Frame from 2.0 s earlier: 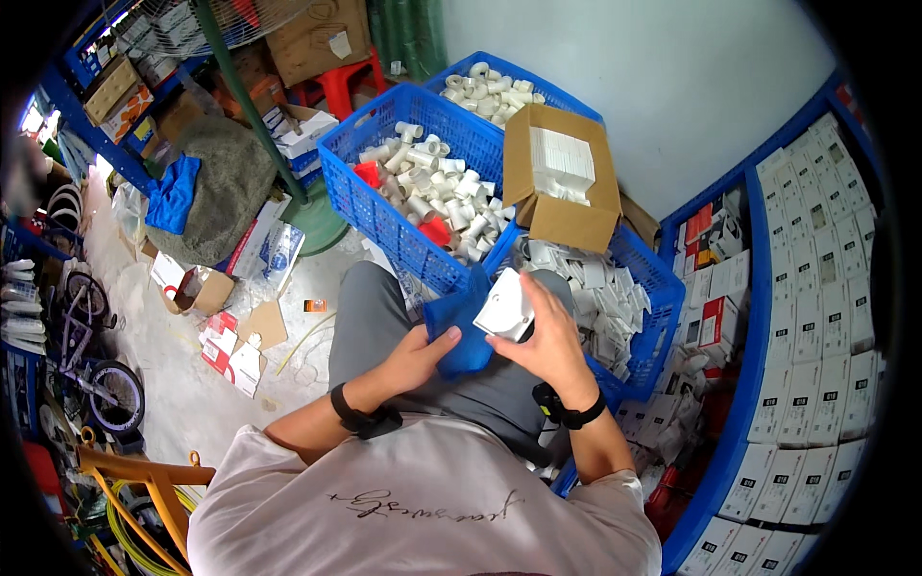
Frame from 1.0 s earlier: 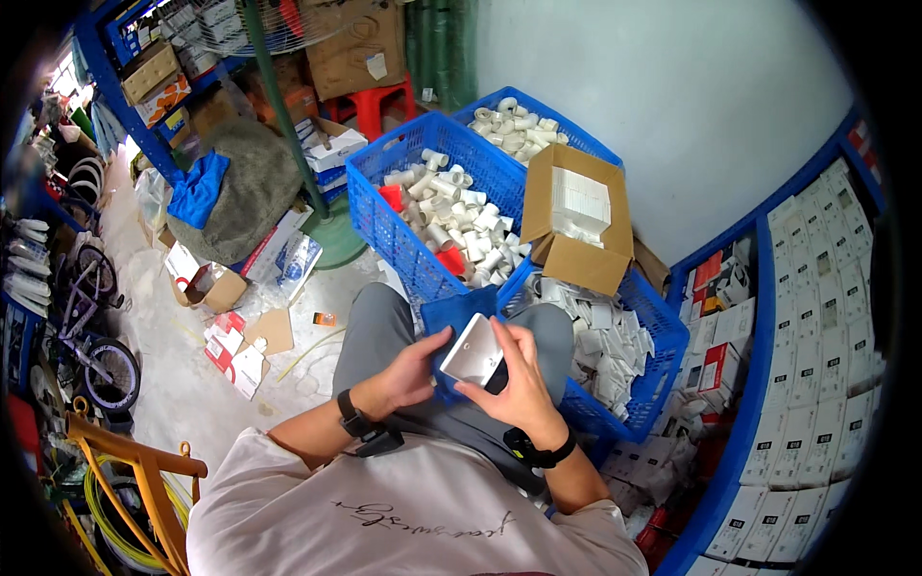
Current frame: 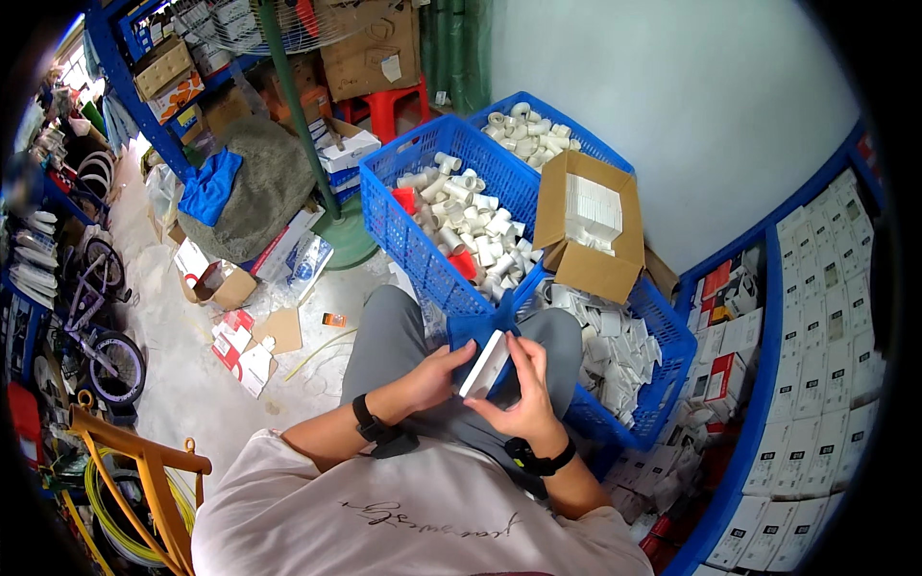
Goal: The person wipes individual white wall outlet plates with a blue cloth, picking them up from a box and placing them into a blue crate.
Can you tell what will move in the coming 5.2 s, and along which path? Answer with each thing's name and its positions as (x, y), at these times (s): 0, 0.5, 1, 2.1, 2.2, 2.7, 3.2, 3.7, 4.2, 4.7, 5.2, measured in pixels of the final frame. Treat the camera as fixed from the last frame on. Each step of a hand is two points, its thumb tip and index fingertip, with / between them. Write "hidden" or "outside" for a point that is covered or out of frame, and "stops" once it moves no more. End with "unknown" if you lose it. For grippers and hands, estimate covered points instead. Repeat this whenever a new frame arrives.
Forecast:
blue cloth: (473, 331) (465, 335) (456, 331) (480, 335) (480, 330) (486, 346) (451, 325) (464, 333) (471, 337) (457, 326) (497, 315)
white square wall plate: (486, 364) (489, 366) (493, 354) (494, 361) (489, 364) (514, 351) (493, 343) (497, 352) (499, 349) (508, 349) (507, 355)
left hand: (471, 337)/(497, 347) (460, 346)/(484, 343) (453, 340)/(472, 334) (461, 368)/(486, 338) (463, 364)/(487, 335) (475, 370)/(492, 341) (472, 351)/(476, 326) (470, 359)/(482, 336) (463, 367)/(478, 342) (477, 341)/(485, 328) (471, 363)/(494, 330)
right hand: (471, 400)/(512, 332) (476, 400)/(509, 336) (493, 380)/(510, 327) (492, 382)/(516, 318) (490, 388)/(511, 324) (507, 378)/(533, 317) (500, 370)/(528, 308) (476, 383)/(528, 316) (498, 379)/(529, 311) (489, 383)/(556, 301) (481, 382)/(518, 315)

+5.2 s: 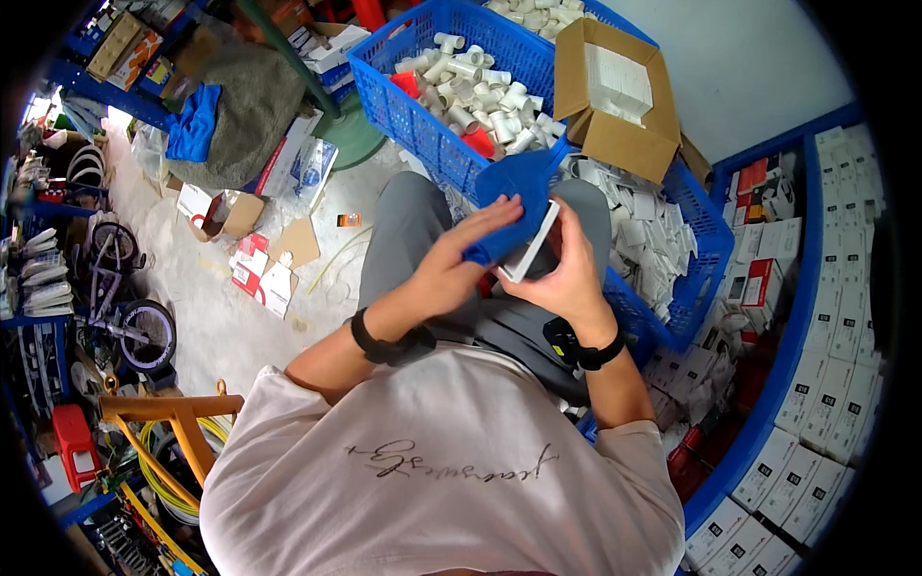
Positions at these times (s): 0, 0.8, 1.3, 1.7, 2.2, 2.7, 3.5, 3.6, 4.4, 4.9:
blue cloth: (516, 194) (521, 220) (520, 221) (510, 236) (520, 229) (518, 226) (536, 224) (536, 224) (409, 189) (365, 187)
white square wall plate: (532, 242) (536, 247) (516, 269) (535, 251) (547, 245) (541, 253) (522, 273) (522, 272) (559, 238) (629, 158)
left hand: (491, 253)/(514, 212) (482, 271)/(518, 238) (485, 272)/(518, 244) (473, 281)/(506, 253) (487, 277)/(517, 249) (476, 277)/(502, 258) (504, 269)/(537, 237) (506, 265)/(537, 234) (378, 198)/(381, 173) (334, 188)/(341, 175)
right hand: (504, 275)/(541, 194) (497, 273)/(543, 206) (494, 284)/(527, 219) (500, 276)/(539, 203) (509, 273)/(552, 201) (514, 279)/(556, 202) (501, 292)/(525, 220) (502, 292)/(525, 220) (547, 281)/(575, 198) (631, 165)/(625, 155)

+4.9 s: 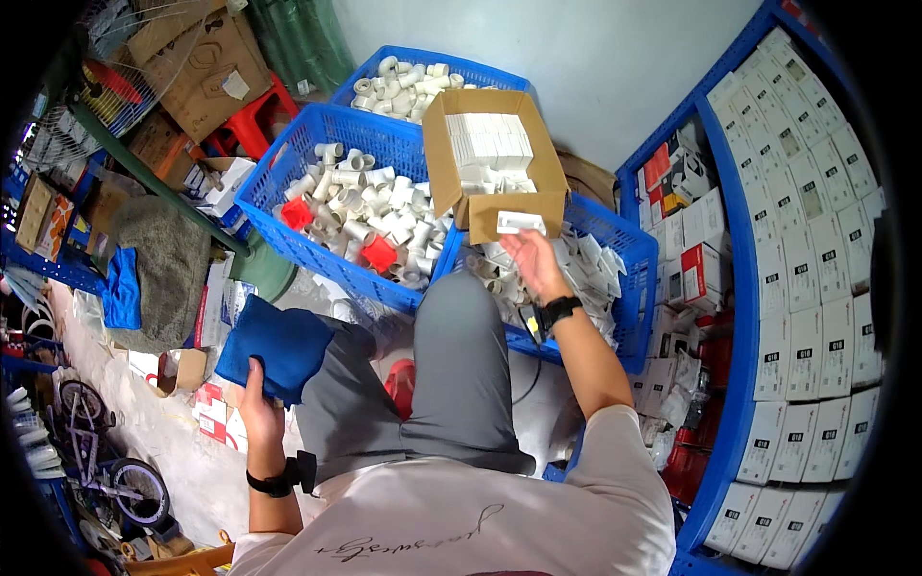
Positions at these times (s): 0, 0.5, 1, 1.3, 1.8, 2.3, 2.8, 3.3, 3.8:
blue cloth: (277, 348) (282, 346) (308, 342) (316, 333) (310, 341) (326, 334) (377, 339) (405, 377) (364, 373)
white square wall plate: hidden hidden hidden hidden hidden hidden (548, 310) (429, 336) (395, 338)
left hand: (249, 360)/(254, 340) (257, 359)/(257, 339) (276, 342)/(281, 325) (280, 326)/(289, 317) (280, 341)/(279, 326) (295, 338)/(297, 322) (352, 333)/(360, 318) (389, 355)/(409, 335) (371, 370)/(379, 341)
right hand: (524, 229)/(516, 221) (530, 264)/(530, 255) (536, 333)/(548, 324) (522, 298)/(528, 293) (508, 272)/(511, 264) (515, 276)/(515, 267) (561, 330)/(564, 330) (481, 370)/(478, 367) (411, 403)/(439, 309)

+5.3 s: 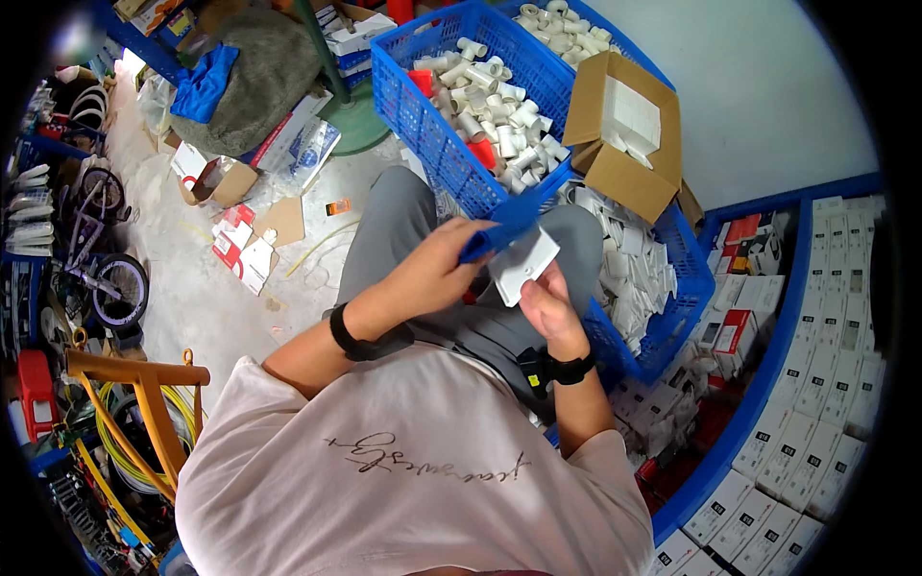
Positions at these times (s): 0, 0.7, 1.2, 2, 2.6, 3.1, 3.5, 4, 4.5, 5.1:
blue cloth: (507, 226) (482, 224) (487, 230) (510, 226) (493, 218) (510, 221) (492, 210) (522, 216) (542, 232) (542, 226)
white square wall plate: (524, 264) (536, 258) (520, 263) (519, 267) (541, 248) (522, 259) (549, 243) (556, 245) (546, 274) (564, 262)
left hand: (487, 247)/(496, 230) (470, 236)/(484, 220) (481, 242)/(493, 225) (478, 260)/(510, 230) (477, 234)/(494, 207) (496, 241)/(513, 218) (481, 215)/(494, 198) (501, 249)/(527, 216) (520, 276)/(551, 248) (520, 271)/(561, 235)
right hand: (525, 283)/(521, 230) (556, 286)/(527, 229) (531, 283)/(516, 230) (513, 280)/(511, 229) (562, 272)/(535, 221) (509, 285)/(519, 230) (545, 276)/(548, 219) (581, 272)/(550, 217) (554, 273)/(545, 219) (569, 280)/(549, 222)

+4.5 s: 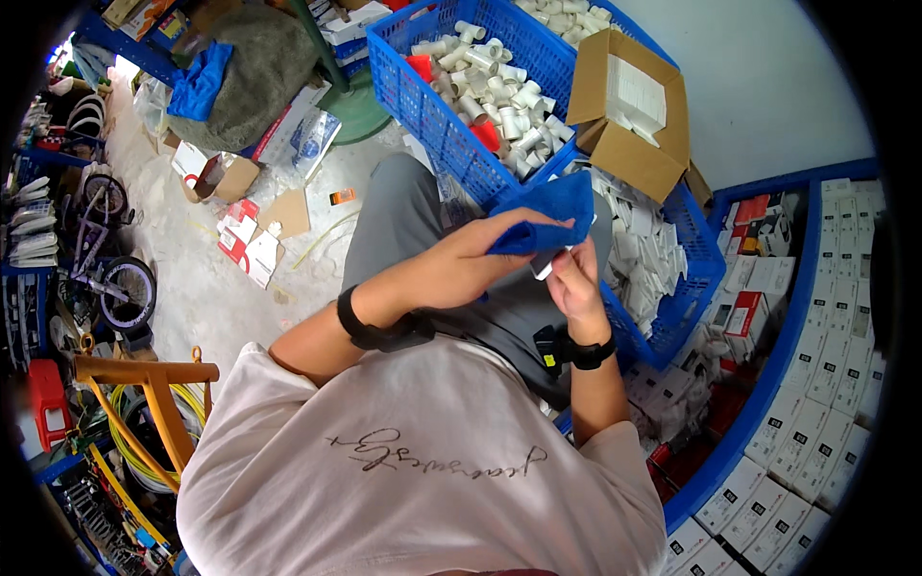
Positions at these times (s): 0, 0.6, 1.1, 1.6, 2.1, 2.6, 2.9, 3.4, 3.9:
blue cloth: (547, 213) (547, 207) (529, 200) (495, 183) (503, 219) (495, 225) (472, 160) (460, 171) (469, 197)
white square wall plate: (553, 256) (572, 244) (562, 232) (549, 229) (546, 235) (534, 241) (561, 232) (582, 236) (569, 180)
left hand: (526, 258)/(557, 230) (526, 254)/(567, 216) (498, 234)/(537, 202) (466, 193)/(498, 151) (447, 220)/(523, 209) (445, 221)/(509, 217) (452, 132)/(474, 118) (433, 139)/(461, 134) (453, 158)/(472, 151)
right hand: (561, 255)/(551, 200) (577, 262)/(555, 203) (581, 261)/(551, 204) (567, 255)/(540, 202) (578, 250)/(533, 212) (562, 254)/(519, 216) (604, 250)/(544, 201) (628, 263)/(565, 198) (557, 235)/(598, 140)

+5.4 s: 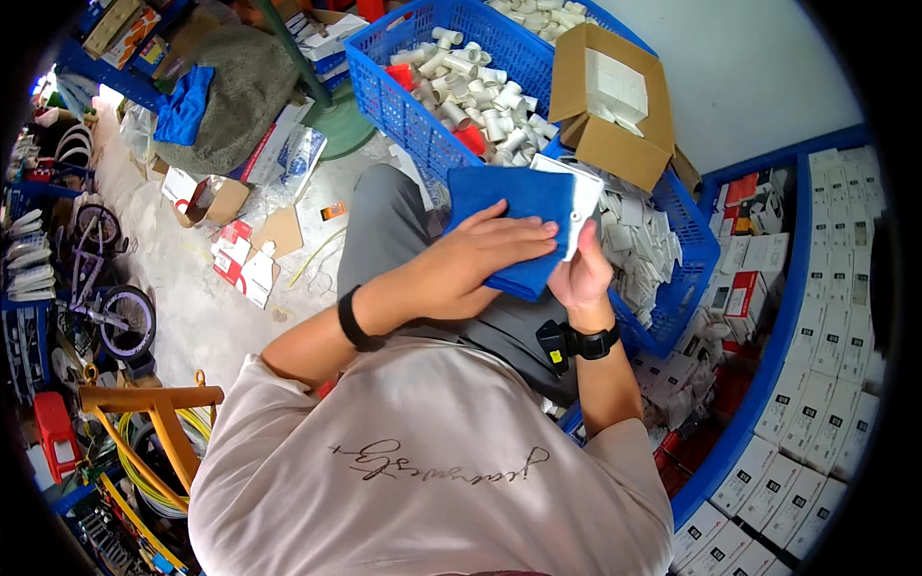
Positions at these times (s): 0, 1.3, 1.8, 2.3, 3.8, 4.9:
blue cloth: (511, 223) (507, 212) (455, 191) (517, 222) (457, 193) (493, 187)
white square wall plate: (576, 199) (554, 218) (567, 210) (562, 209) (542, 215) (504, 227)
left hand: (500, 280)/(549, 242) (491, 243)/(516, 215) (425, 179)/(436, 155) (488, 264)/(517, 232) (442, 178)/(455, 161) (465, 225)/(499, 187)
right hand: (595, 223)/(549, 188) (563, 252)/(555, 184) (594, 246)/(570, 178) (562, 240)/(557, 186) (585, 223)/(539, 191) (498, 259)/(542, 182)

